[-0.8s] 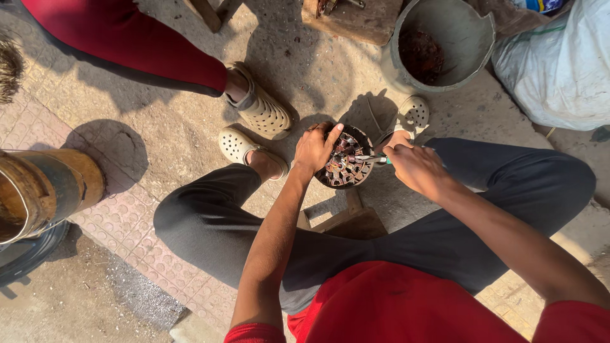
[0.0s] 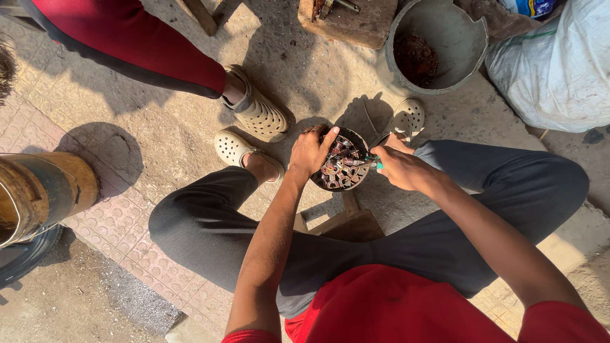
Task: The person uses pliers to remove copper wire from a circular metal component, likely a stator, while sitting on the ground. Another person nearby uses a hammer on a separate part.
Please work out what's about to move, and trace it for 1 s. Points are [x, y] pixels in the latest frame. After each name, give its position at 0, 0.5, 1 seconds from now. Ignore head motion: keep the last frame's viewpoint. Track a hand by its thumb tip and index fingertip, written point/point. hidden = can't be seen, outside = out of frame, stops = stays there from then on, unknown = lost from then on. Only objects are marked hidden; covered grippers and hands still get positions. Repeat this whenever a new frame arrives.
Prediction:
green-handled pliers: [373, 163] [375, 167] [424, 104]
right hand: [379, 171]/[375, 152] [378, 169]/[378, 157] [409, 123]/[404, 104]

